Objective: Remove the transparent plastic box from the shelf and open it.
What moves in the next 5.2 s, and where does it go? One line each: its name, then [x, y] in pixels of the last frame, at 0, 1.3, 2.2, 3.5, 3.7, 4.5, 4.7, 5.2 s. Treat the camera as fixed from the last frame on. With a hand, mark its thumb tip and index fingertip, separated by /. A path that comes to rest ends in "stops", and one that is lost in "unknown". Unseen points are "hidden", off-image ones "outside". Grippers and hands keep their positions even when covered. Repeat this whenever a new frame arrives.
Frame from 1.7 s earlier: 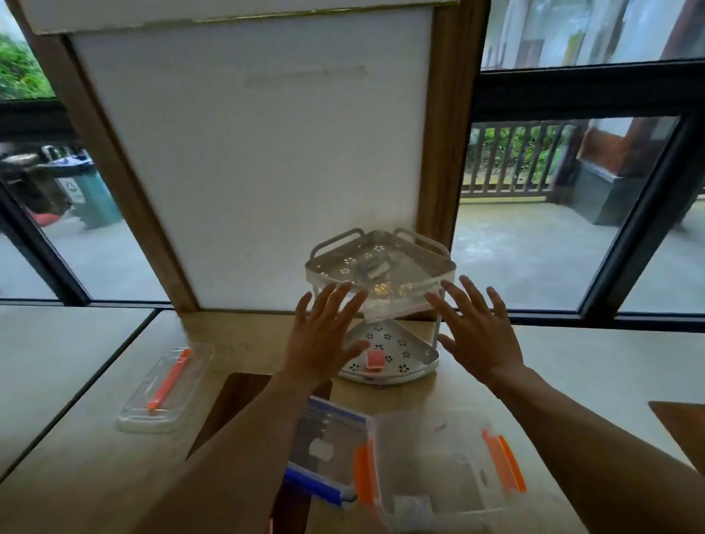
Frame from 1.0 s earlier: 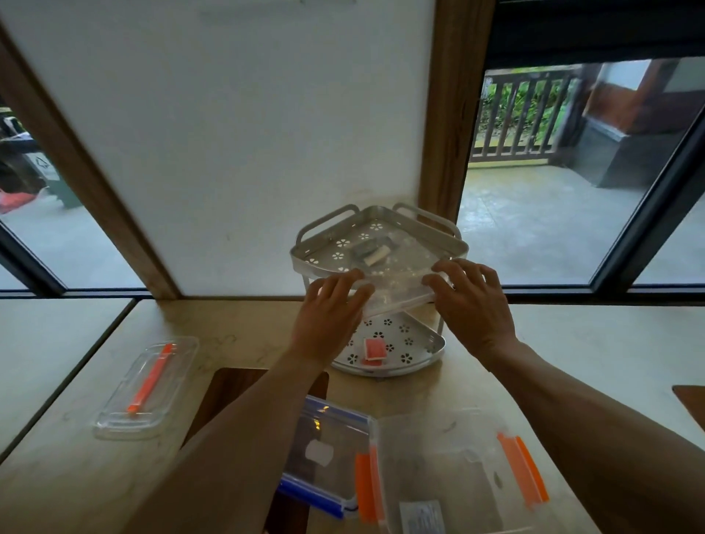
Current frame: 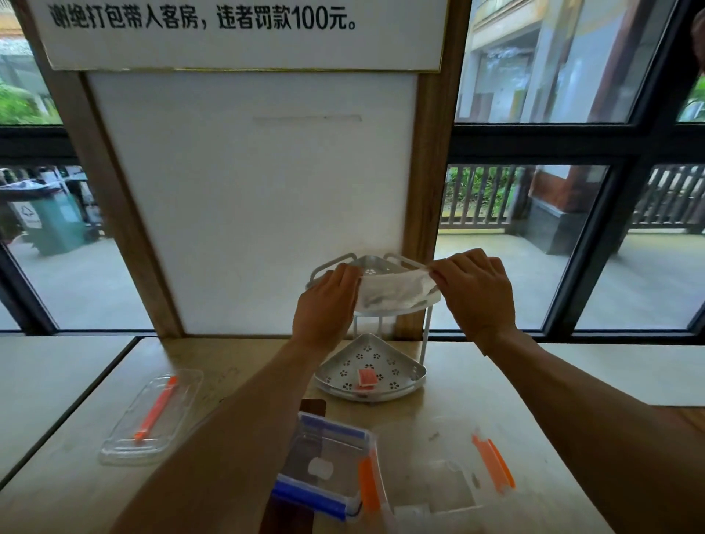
large clear zip bag: [394, 291] [526, 531] outside outside outside outside outside outside
bunch of white and green sachets: [388, 296] outside outside hidden hidden hidden hidden hidden
left hand: [356, 285]/[357, 279] [464, 474]/[467, 482] outside outside outside outside outside outside
right hand: [436, 278]/[440, 273] [563, 494]/[554, 491] outside outside outside outside stops

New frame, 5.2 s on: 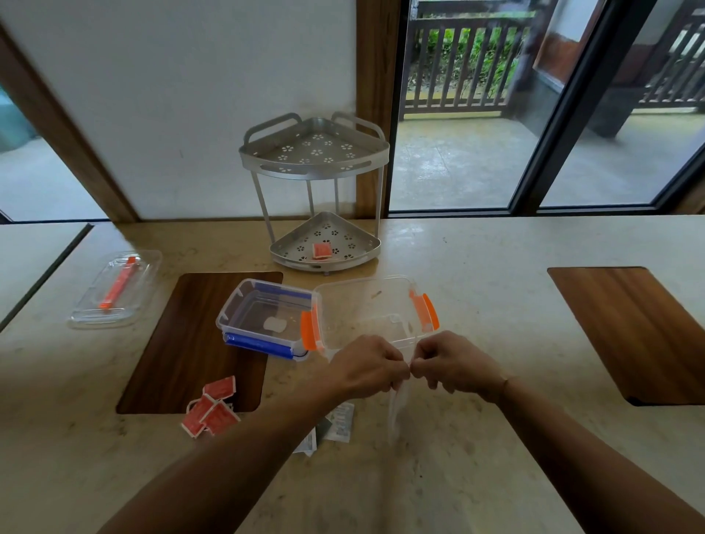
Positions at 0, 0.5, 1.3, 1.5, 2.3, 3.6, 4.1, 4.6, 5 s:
large clear zip bag: [399, 403] [403, 397] [395, 352] [383, 319] [338, 290] [341, 308] [334, 298] [355, 302] [418, 347]
bunch of white and green sachets: hidden [387, 411] [393, 360] [382, 327] [300, 300] [376, 344] [360, 344] [368, 338] [368, 338]
left hand: [410, 368]/[404, 385] [380, 365]/[368, 372] [358, 273]/[370, 303] [329, 309]/[340, 323] [273, 285]/[278, 290] [285, 271]/[289, 271] [307, 246]/[313, 242] [294, 282]/[296, 280] [368, 367]/[366, 361]
right hand: [405, 364]/[410, 375] [437, 386]/[447, 391] [369, 293]/[372, 289] [361, 251]/[362, 253] [370, 265]/[377, 262] [372, 309]/[382, 311] [352, 320]/[356, 328] [402, 296]/[408, 300] [478, 317]/[488, 306]

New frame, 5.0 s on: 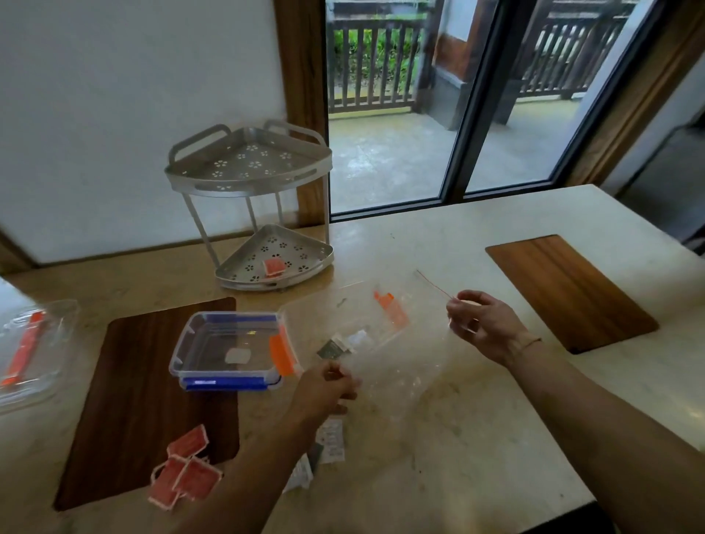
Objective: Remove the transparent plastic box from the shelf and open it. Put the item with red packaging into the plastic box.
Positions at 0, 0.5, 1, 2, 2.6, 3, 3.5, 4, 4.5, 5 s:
large clear zip bag: [394, 347] [523, 375] [554, 393] [563, 423] [546, 394] stops
left hand: [356, 381]/[352, 375] [515, 322]/[506, 305] [536, 346]/[543, 345] [541, 363]/[531, 351] [405, 367]/[392, 353] [288, 397]/[283, 390] [238, 356]/[236, 348] [234, 298]/[232, 293] [261, 283]/[260, 275] [260, 274]/[262, 273]
right hand: [450, 309]/[456, 296] [528, 325]/[522, 315] [610, 404]/[598, 387] [624, 414]/[625, 408] [445, 356]/[443, 334] [331, 393]/[334, 374] [288, 335]/[300, 327] [297, 279]/[302, 271] [295, 273]/[290, 264] [282, 269]/[281, 270]

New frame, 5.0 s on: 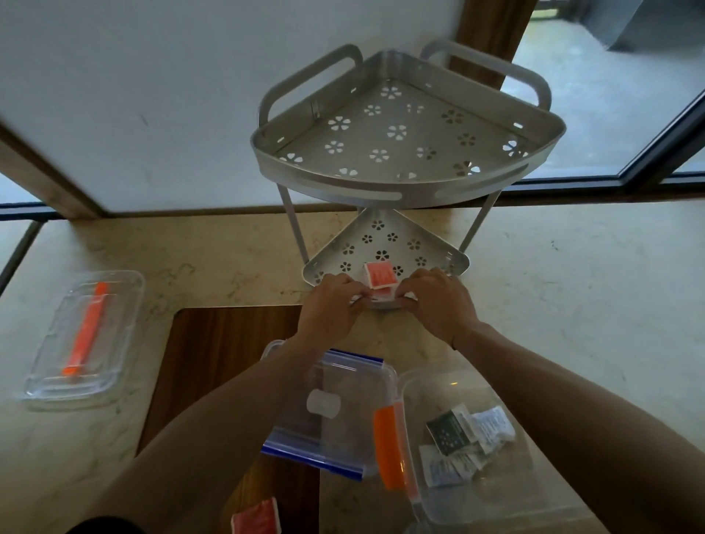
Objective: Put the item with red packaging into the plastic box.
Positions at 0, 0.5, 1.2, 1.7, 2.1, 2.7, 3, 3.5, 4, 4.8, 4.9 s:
small clear zip bag: [381, 286] [369, 304] [348, 394] [352, 430] [330, 470] outside outside outside outside outside outside
bunch of red sachets: [381, 276] [367, 315] [341, 406] [345, 438] [321, 477] hidden hidden hidden hidden hidden hidden
left hand: [366, 295]/[367, 290] [350, 288]/[352, 282] [339, 398]/[344, 384] [344, 433]/[349, 409] [327, 483]/[328, 478] outside outside outside outside outside outside
right hand: [399, 295]/[396, 291] [393, 290]/[392, 291] [373, 425]/[371, 418] [370, 474]/[371, 483] [324, 506]/[328, 509] outside outside outside outside outside outside

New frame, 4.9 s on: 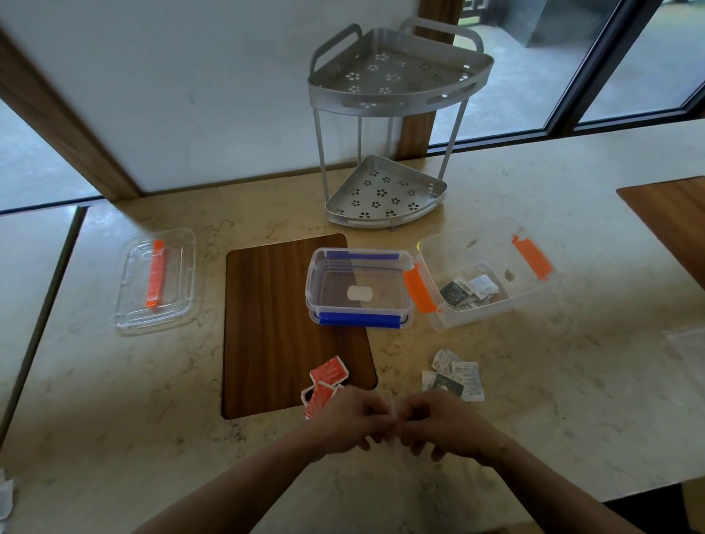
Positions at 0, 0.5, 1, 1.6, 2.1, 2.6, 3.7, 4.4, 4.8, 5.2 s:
small clear zip bag: [393, 418] [393, 417] [392, 407] [373, 339] [347, 283] [327, 269] [336, 271] [341, 261] [398, 241] [548, 291]
bunch of red sachets: hidden hidden [384, 406] [372, 343] [345, 290] [324, 274] [346, 294] [364, 297] stops
left hand: [391, 418]/[395, 423] [394, 404]/[390, 413] [378, 395]/[368, 398] [365, 315]/[371, 331] [346, 297]/[356, 302] [310, 283]/[312, 288] [323, 247]/[321, 256] [307, 249]/[311, 253] [375, 256]/[372, 257] [547, 253]/[543, 231]
right hand: [398, 426]/[397, 428] [394, 411]/[393, 424] [413, 398]/[421, 408] [372, 324]/[376, 325] [348, 264]/[344, 262] [358, 249]/[363, 254] [355, 284]/[359, 291] [369, 263]/[368, 273] [444, 237]/[445, 235] [605, 268]/[609, 245]

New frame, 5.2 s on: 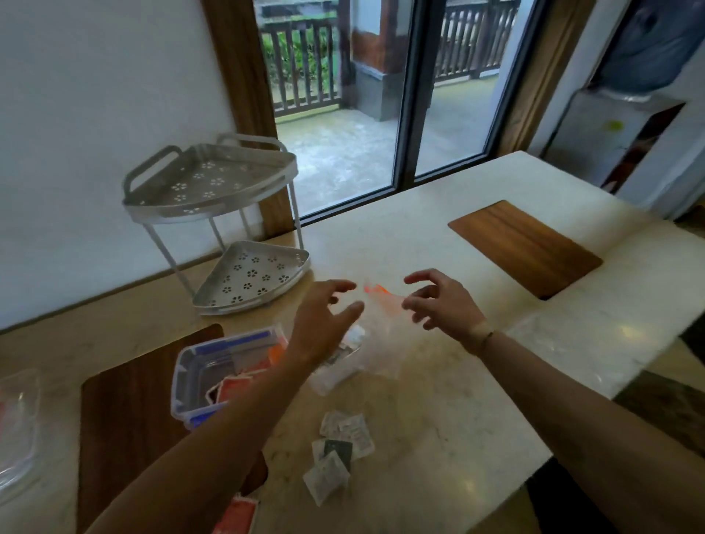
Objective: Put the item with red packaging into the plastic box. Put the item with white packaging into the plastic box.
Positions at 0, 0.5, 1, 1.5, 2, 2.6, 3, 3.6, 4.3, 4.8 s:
small clear zip bag: [386, 330] [544, 314] [542, 380] [532, 395] stops
left hand: [360, 303]/[354, 285] [532, 308]/[532, 309] [516, 353]/[520, 353] [507, 364]/[511, 364] [512, 359]/[500, 356] [442, 360]/[432, 354] [324, 419]/[317, 417] [272, 463]/[272, 460] [329, 476]/[319, 452] [318, 467]/[319, 454]
right hand: [406, 303]/[406, 283] [553, 321]/[545, 302] [582, 380]/[576, 382] [573, 405]/[573, 410] [580, 401]/[601, 417] [491, 366]/[498, 375] [373, 403]/[386, 406] [321, 442]/[322, 435] [338, 451]/[328, 436] [365, 453]/[365, 441]

